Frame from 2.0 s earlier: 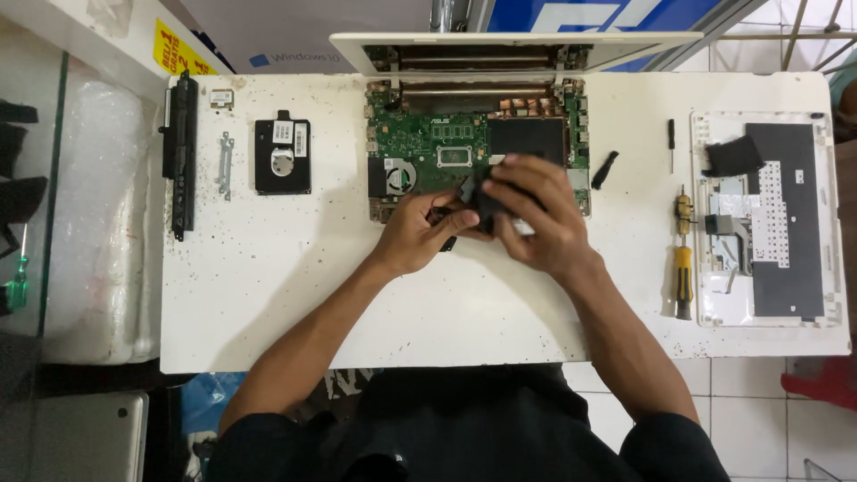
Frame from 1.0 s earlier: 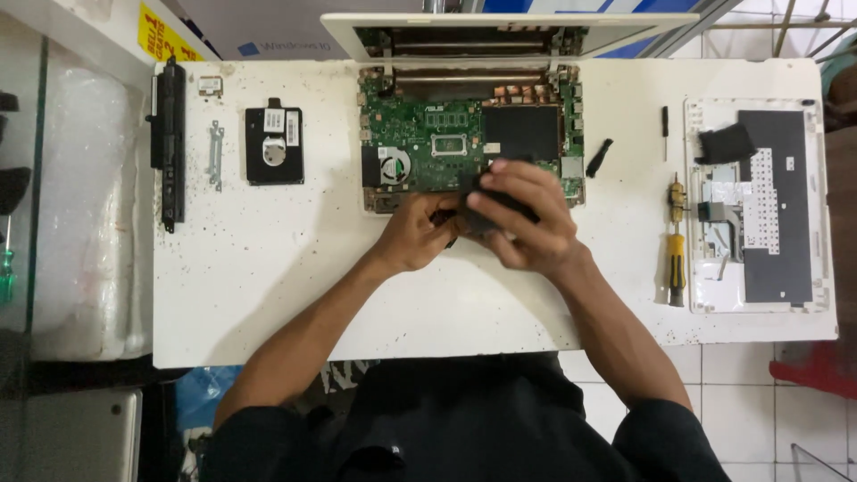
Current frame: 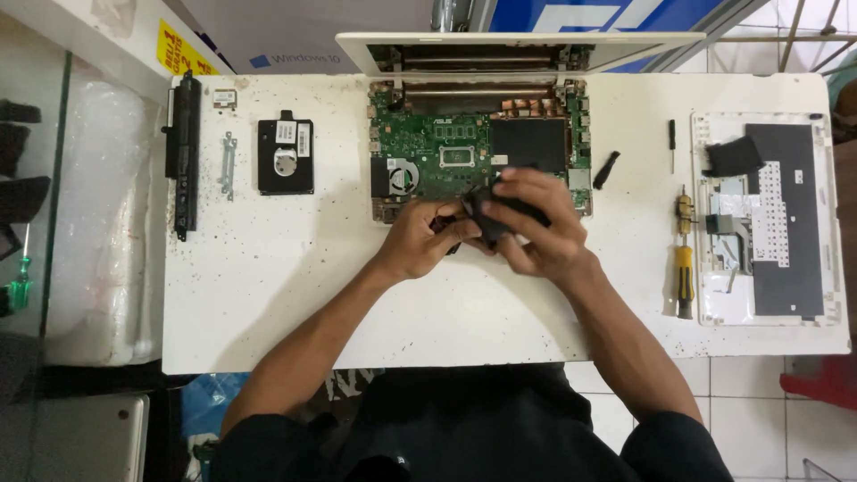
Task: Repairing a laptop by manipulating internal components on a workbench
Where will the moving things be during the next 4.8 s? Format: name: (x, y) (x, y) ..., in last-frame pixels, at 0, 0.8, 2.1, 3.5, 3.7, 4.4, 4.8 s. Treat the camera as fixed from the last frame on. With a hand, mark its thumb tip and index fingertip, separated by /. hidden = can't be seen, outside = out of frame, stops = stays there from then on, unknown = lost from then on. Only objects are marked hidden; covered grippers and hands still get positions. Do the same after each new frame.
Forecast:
black cleaning cloth pad: (502, 213) (498, 226) (490, 223) (511, 210) (505, 227) (490, 228) (499, 218)
left hand: (490, 222)/(479, 246) (477, 220)/(473, 198) (474, 226)/(472, 206) (474, 215)/(474, 194) (478, 220)/(476, 196) (476, 222)/(479, 193) (477, 226)/(481, 204)
right hand: (500, 226)/(485, 212) (491, 234)/(476, 227) (489, 237)/(472, 220) (509, 223)/(496, 206) (500, 236)/(483, 224) (483, 240)/(469, 225) (495, 230)/(479, 218)

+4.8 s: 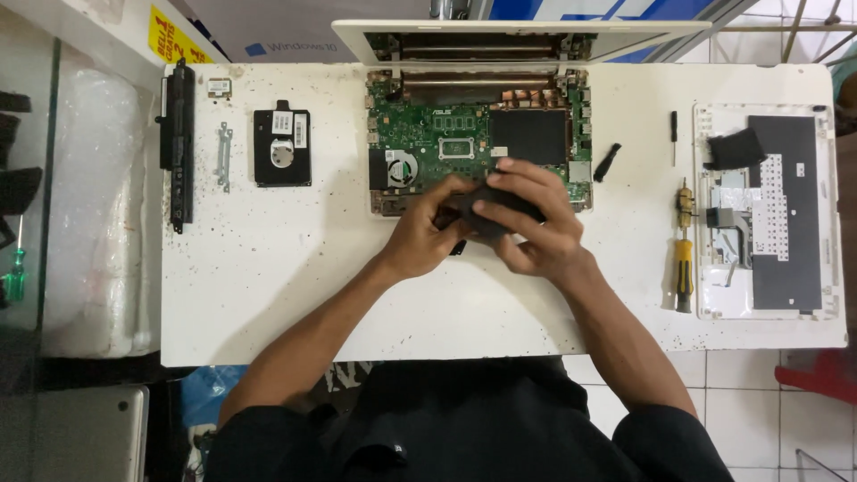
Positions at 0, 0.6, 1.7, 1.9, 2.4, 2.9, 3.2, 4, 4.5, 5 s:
black cleaning cloth pad: (498, 212) (510, 207) (494, 231) (497, 234) (493, 234) (490, 231) (493, 233) (497, 220) (514, 216) (501, 214)
black wired laptop speaker assembly: (453, 210) (464, 207) (467, 212) (469, 213) (467, 212) (463, 206) (465, 207) (456, 202) (470, 193) (459, 206)
left hand: (476, 219)/(480, 196) (487, 221)/(488, 199) (469, 208)/(486, 188) (471, 208)/(486, 188) (467, 208)/(481, 186) (465, 200)/(480, 178) (468, 204)/(479, 185) (460, 196)/(464, 179) (475, 207)/(479, 180) (477, 218)/(483, 191)
right hand: (495, 223)/(478, 211) (513, 216)/(496, 200) (474, 213)/(476, 218) (480, 219)/(483, 220) (471, 221)/(478, 221) (468, 221)/(473, 221) (466, 225)/(471, 224) (475, 220)/(471, 212) (497, 222)/(487, 211) (494, 219)/(476, 207)

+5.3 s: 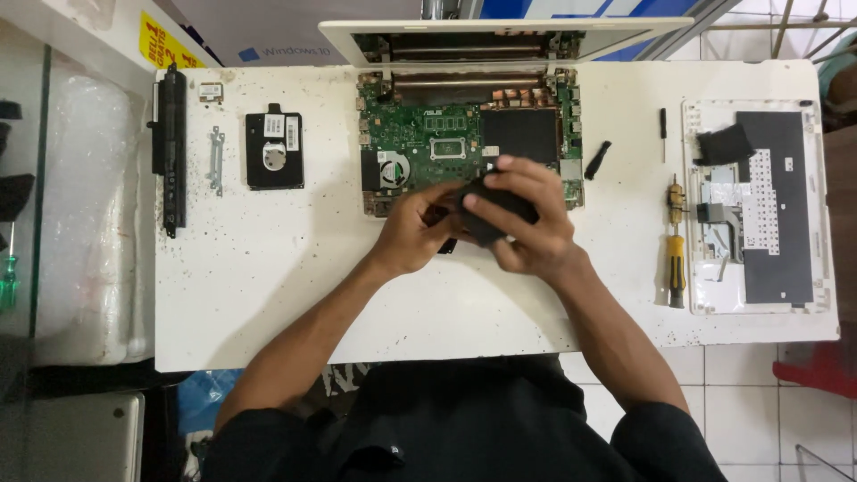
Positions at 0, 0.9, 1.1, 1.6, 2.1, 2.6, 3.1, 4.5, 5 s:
black cleaning cloth pad: (494, 210) (506, 201) (510, 198) (523, 182) (523, 206) (511, 206) (511, 203) stops
black wired laptop speaker assembly: (453, 208) (471, 200) (475, 199) (477, 204) (461, 190) (461, 189) (464, 193) stops
left hand: (474, 221)/(478, 200) (481, 213)/(483, 189) (485, 215)/(483, 189) (470, 211)/(482, 193) (466, 196)/(467, 181) (464, 198)/(462, 189) (473, 203)/(469, 186) (460, 207)/(461, 179) (462, 211)/(464, 182)
right hand: (491, 215)/(471, 203) (497, 207)/(482, 195) (501, 204)/(485, 195) (526, 191)/(503, 193) (509, 217)/(495, 209) (483, 212)/(487, 204) (487, 212)/(487, 205) (486, 201)/(482, 197) (487, 198)/(483, 198)

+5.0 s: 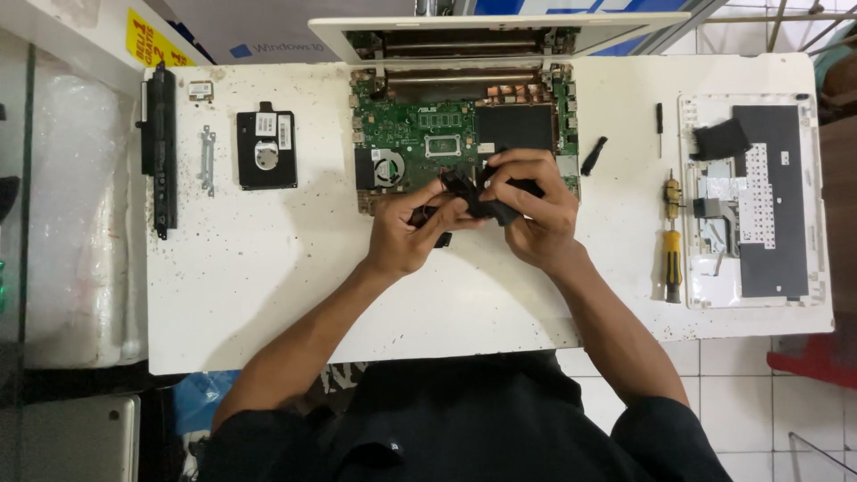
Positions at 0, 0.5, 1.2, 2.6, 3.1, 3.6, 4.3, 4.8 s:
black wired laptop speaker assembly: (462, 190) (464, 190) (458, 183) (466, 196) (464, 192) (450, 184) (481, 217) (478, 216)
left hand: (457, 208)/(459, 178) (473, 209)/(469, 177) (447, 190)/(449, 167) (459, 206)/(468, 181) (469, 206)/(471, 178) (444, 190)/(443, 166) (472, 226)/(485, 203) (471, 229)/(485, 200)
right hand: (482, 195)/(478, 195) (481, 195)/(482, 197) (486, 193)/(484, 198) (489, 197)/(486, 196) (487, 195)/(480, 200) (489, 196)/(482, 205) (496, 203)/(490, 202) (487, 219)/(483, 212)

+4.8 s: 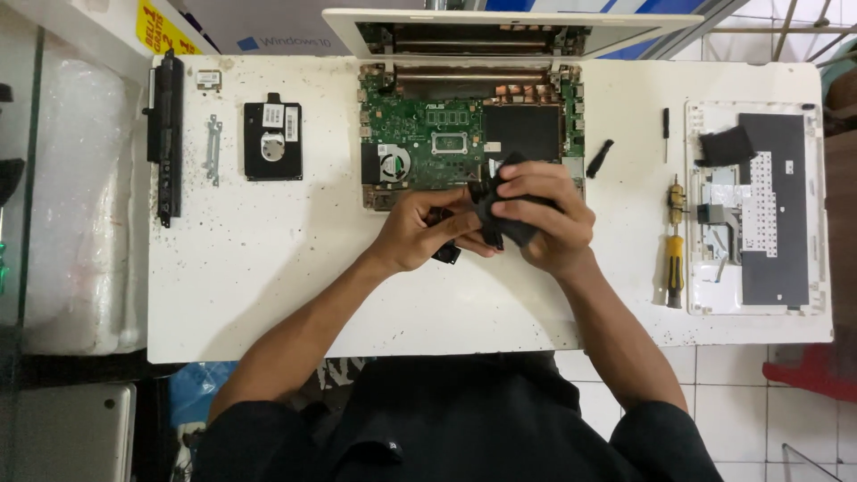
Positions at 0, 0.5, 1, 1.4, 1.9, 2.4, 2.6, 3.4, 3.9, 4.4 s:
black cleaning cloth pad: (517, 208) (520, 198) (505, 181) (535, 172) (511, 204) (508, 200) (524, 188) (530, 188) (504, 223) (503, 211)
black wired laptop speaker assembly: (485, 214) (487, 207) (462, 180) (493, 176) (466, 183) (454, 182) (459, 185) (463, 193) (468, 207) (465, 212)
left hand: (477, 227)/(492, 199) (482, 218)/(494, 187) (460, 187)/(457, 188) (445, 176)/(449, 167) (468, 194)/(478, 175) (456, 189)/(462, 203) (457, 193)/(466, 199) (456, 200)/(465, 213) (473, 216)/(470, 242) (472, 221)/(475, 243)
right hand: (496, 216)/(491, 209) (512, 189)/(502, 183) (479, 200)/(487, 174) (510, 180)/(522, 176) (484, 205)/(489, 196) (491, 196)/(482, 190) (521, 181)/(496, 181) (517, 193)/(503, 185) (496, 237)/(478, 223) (502, 226)/(482, 212)

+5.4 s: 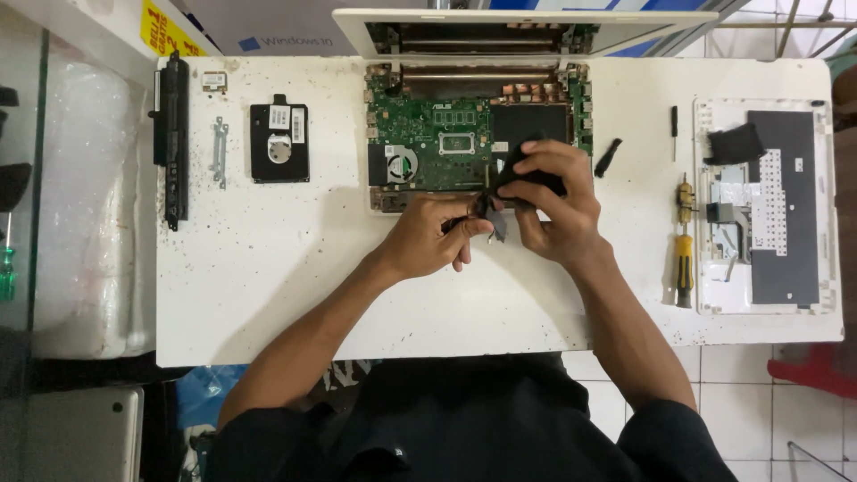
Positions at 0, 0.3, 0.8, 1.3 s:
black cleaning cloth pad: (530, 181) (529, 181) (520, 180) (506, 192)
left hand: (490, 218)/(497, 227) (482, 204)/(496, 189) (477, 209)/(491, 184) (469, 214)/(487, 209)
right hand: (520, 186)/(504, 192) (520, 187)/(501, 193) (508, 188)/(494, 191) (514, 203)/(485, 210)

